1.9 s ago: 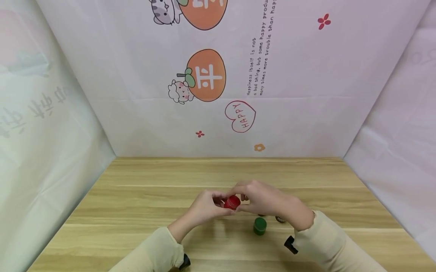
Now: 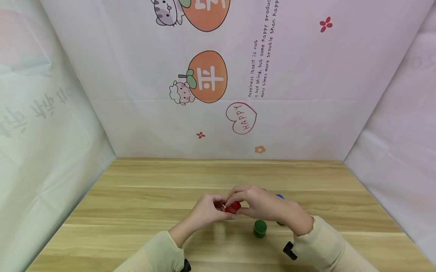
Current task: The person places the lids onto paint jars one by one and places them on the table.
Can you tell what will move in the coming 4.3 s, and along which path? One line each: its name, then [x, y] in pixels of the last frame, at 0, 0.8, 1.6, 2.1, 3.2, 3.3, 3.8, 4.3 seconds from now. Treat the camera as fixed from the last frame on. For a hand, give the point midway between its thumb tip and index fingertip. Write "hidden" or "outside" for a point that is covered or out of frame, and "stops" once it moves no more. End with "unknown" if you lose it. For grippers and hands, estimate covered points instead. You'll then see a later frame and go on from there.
red paint jar: [229, 210] [230, 210] [228, 208] [227, 208] [224, 217] [224, 219] stops
red jar lid: [234, 206] [235, 206] [234, 204] [232, 204] [225, 213] [224, 214] stops
left hand: [239, 212] [239, 211] [238, 210] [237, 209] [231, 219] stops
right hand: [235, 210] [236, 210] [232, 208] [231, 206] [244, 200] [247, 201] [259, 203] [264, 203]

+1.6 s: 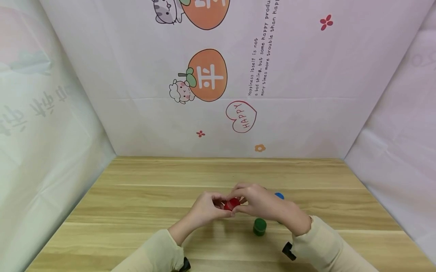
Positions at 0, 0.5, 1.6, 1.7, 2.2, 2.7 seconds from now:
red paint jar: [228, 207] [227, 206] [224, 216] [224, 217] stops
red jar lid: [234, 202] [232, 202] [225, 211] [224, 213] stops
left hand: [238, 208] [237, 208] [231, 217] stops
right hand: [232, 206] [231, 205] [244, 199] [247, 199] [259, 202] [263, 202]

